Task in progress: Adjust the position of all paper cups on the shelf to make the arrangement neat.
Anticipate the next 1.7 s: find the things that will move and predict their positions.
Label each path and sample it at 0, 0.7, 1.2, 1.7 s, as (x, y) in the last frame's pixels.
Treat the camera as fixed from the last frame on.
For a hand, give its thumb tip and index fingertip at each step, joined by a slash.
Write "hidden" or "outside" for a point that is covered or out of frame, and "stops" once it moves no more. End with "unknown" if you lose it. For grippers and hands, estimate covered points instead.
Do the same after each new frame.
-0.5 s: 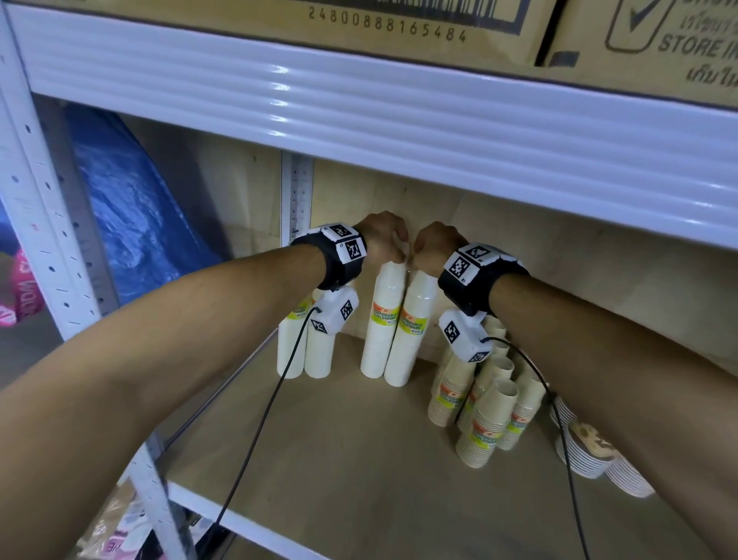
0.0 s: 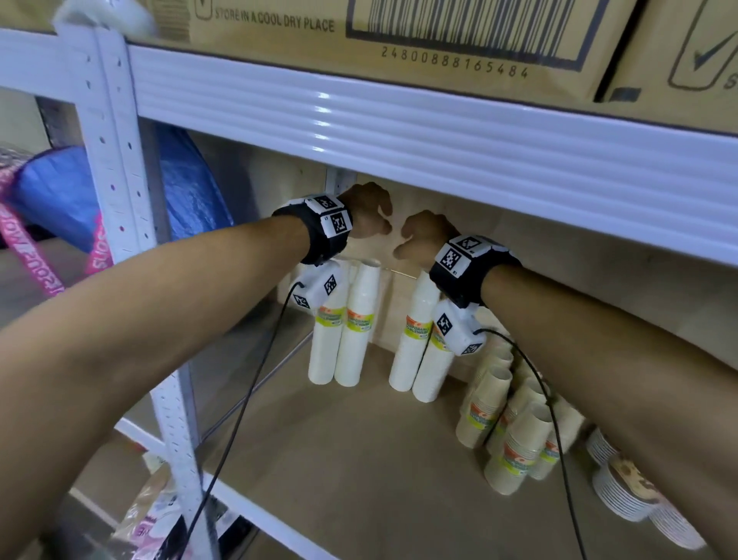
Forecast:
sleeve of white paper cups: (329, 326) (321, 326) (339, 338) (391, 353)
sleeve of white paper cups: (359, 324) (343, 327) (364, 348) (426, 373)
left hand: (391, 223)/(390, 210) (341, 272)/(345, 253) (362, 277)/(369, 260) (414, 291)/(419, 273)
right hand: (396, 252)/(404, 239) (355, 283)/(360, 265) (373, 291)/(378, 268) (424, 304)/(431, 285)

